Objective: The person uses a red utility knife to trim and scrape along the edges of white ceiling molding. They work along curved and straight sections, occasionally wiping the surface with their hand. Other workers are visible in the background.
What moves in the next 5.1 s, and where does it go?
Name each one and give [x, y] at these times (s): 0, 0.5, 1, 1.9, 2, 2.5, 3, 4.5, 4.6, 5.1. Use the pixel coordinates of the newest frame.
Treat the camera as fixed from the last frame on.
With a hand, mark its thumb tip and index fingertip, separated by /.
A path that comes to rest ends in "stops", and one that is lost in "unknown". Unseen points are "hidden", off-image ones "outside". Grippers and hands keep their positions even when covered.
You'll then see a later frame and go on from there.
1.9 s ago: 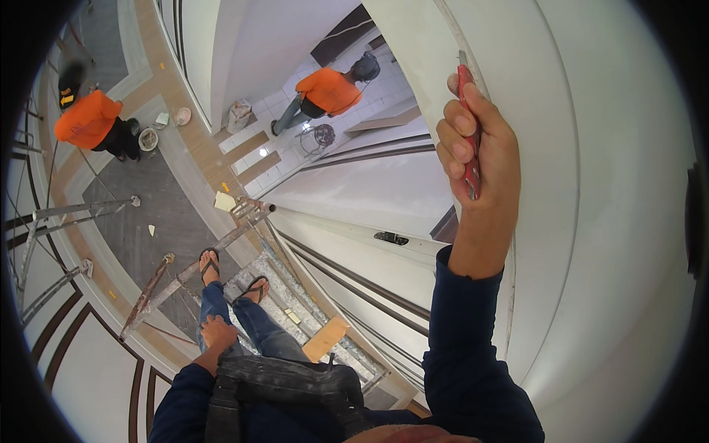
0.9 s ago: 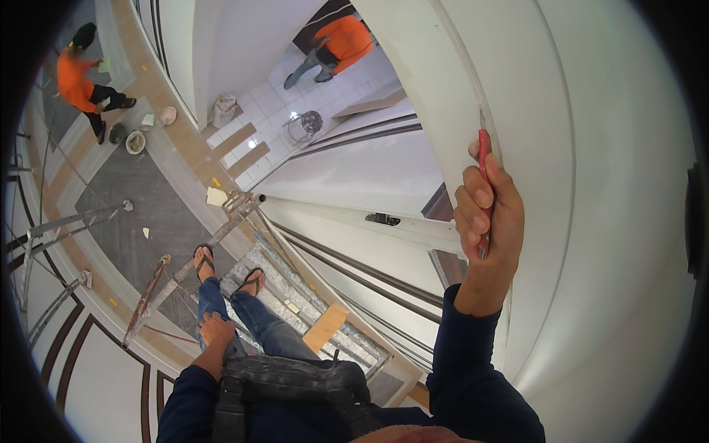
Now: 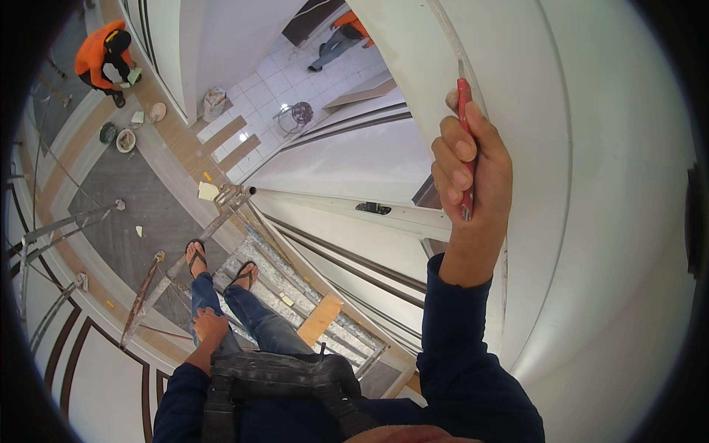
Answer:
red utility knife: [465, 140] [480, 192] [490, 187] [455, 187] [451, 190] [430, 181] [415, 197] [580, 334] [583, 333] [493, 293]
left hand: [220, 318]/[210, 315] [219, 318]/[210, 312] [225, 300]/[218, 294] [482, 118]/[458, 97] [476, 112]/[457, 97] [372, 66]/[375, 63] [257, 183]/[250, 166] [178, 325]/[174, 320] [195, 294]/[192, 287] [399, 191]/[400, 171]
right hand: [477, 103]/[448, 101] [494, 164]/[470, 154] [498, 163]/[471, 153] [460, 145]/[453, 138] [456, 146]/[451, 138] [424, 174]/[418, 163] [394, 199]/[395, 185] [590, 323]/[590, 314] [591, 328]/[590, 315] [493, 284]/[493, 276]

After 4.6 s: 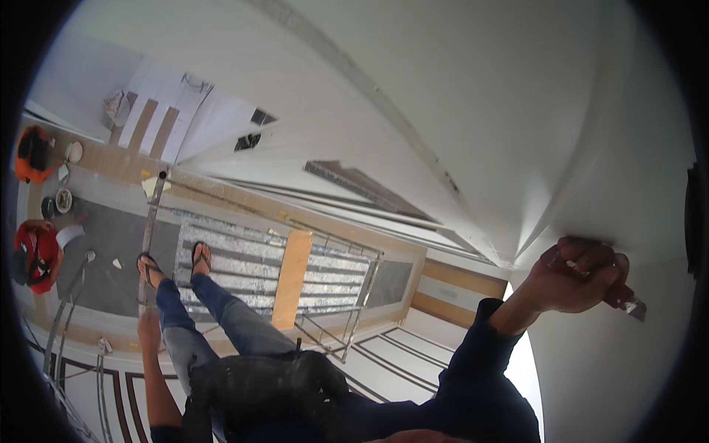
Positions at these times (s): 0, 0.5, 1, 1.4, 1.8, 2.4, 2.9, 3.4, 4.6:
red utility knife: [604, 286] [435, 235] [450, 229] [438, 213] [441, 194] [428, 279] [267, 299] [227, 283] [454, 260]
left hand: [155, 314]/[152, 308] [202, 133]/[204, 99] [262, 124]/[245, 50] [189, 26]/outside [185, 17]/outside [230, 72]/outside [309, 40]/outside [442, 126]/[527, 104] [473, 254]/[447, 228]
right hand: [617, 279]/[613, 253] [427, 224]/[432, 200] [446, 218]/[431, 206] [432, 197]/[415, 189] [432, 181]/[418, 187] [411, 272]/[411, 259] [258, 300]/[263, 292] [227, 286]/[230, 282] [469, 255]/[464, 245]

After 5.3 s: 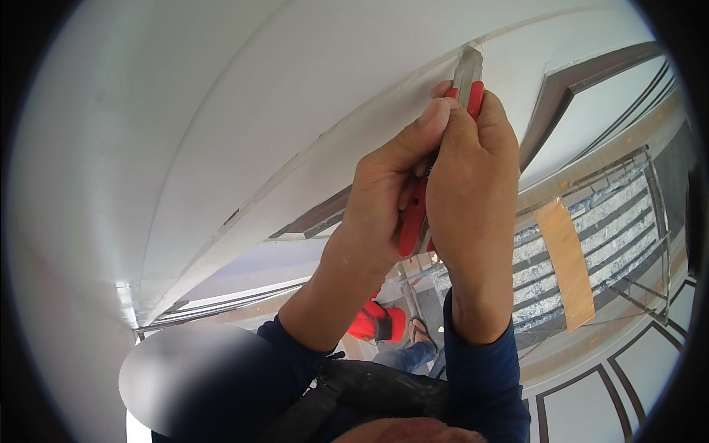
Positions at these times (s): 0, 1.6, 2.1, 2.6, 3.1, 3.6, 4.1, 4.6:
red utility knife: [441, 150] [420, 167] [393, 184] [418, 169] [401, 176] [398, 179] [379, 186] [368, 257]
left hand: [425, 98]/[458, 103] [399, 107]/[432, 108] [381, 124]/[418, 122] [386, 111]/[433, 106] [360, 142]/[404, 120] [373, 133]/[414, 112] [347, 150]/[386, 127] [353, 251]/[370, 210]
right hand: [456, 106]/[440, 121] [425, 115]/[413, 128] [410, 125]/[398, 136] [431, 110]/[416, 122] [400, 131]/[389, 136] [414, 127]/[398, 125] [388, 140]/[371, 141] [378, 230]/[376, 215]

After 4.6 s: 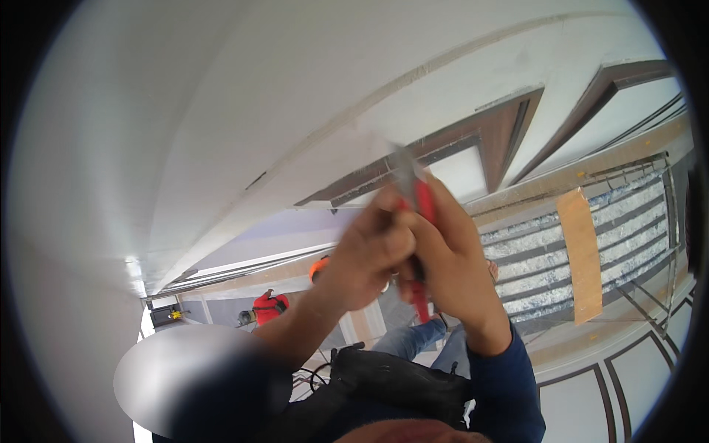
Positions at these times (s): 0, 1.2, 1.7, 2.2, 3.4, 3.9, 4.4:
red utility knife: [414, 233] hidden hidden hidden [627, 190] hidden [551, 54]
left hand: [403, 225]/[416, 179] [220, 147]/[141, 119] [265, 62]/[123, 3] [283, 61]/outside unknown
right hand: [427, 202]/[424, 185] [489, 335]/[481, 335] [524, 251]/[518, 253] [526, 254]/[520, 258] [626, 181]/[633, 150] unknown

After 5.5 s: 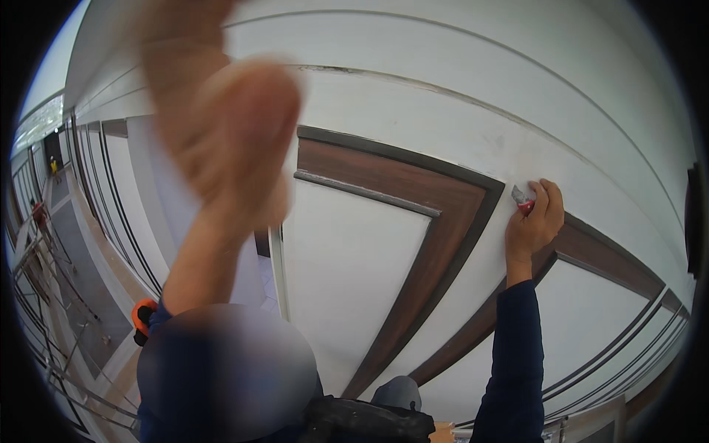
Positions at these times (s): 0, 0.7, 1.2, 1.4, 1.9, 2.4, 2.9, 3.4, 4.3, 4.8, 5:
red utility knife: [524, 204] [512, 193] [445, 94] [427, 92] [416, 92] [400, 80] [411, 87] [438, 85] [442, 97] [425, 89] [427, 88]
left hand: [323, 56]/outside [347, 100]/[342, 70] stops
right hand: [523, 200]/[525, 181] [518, 188]/[521, 169] [465, 107]/[461, 98] [449, 101]/[450, 95] [435, 101]/[438, 94] [416, 90]/[421, 83] [440, 95]/[437, 86] [469, 97]/[460, 84] [457, 108]/[458, 99] [449, 99]/[444, 89] [449, 99]/[444, 88]

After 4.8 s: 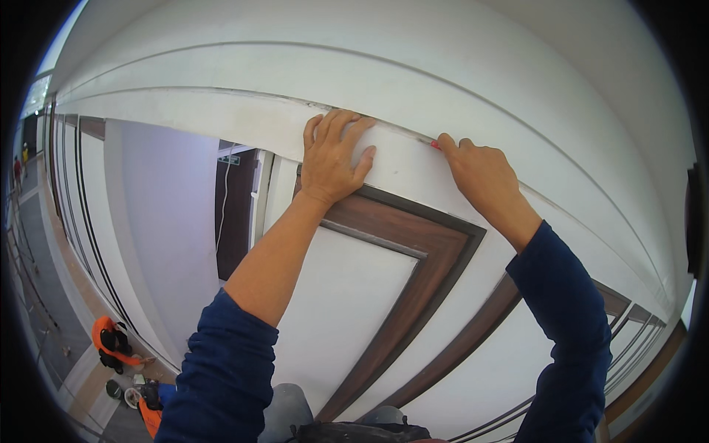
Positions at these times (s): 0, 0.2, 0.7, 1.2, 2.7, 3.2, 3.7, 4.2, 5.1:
red utility knife: [438, 145] [439, 145] [411, 134] [454, 151] [422, 140] [435, 141] [439, 148] [427, 141] [421, 140]
right hand: [457, 157]/[454, 147] [457, 157]/[454, 146] [425, 143]/[428, 137] [472, 161]/[468, 151] [440, 151]/[441, 146] [454, 154]/[454, 146] [459, 156]/[458, 150] [449, 152]/[448, 144] [441, 151]/[438, 141]

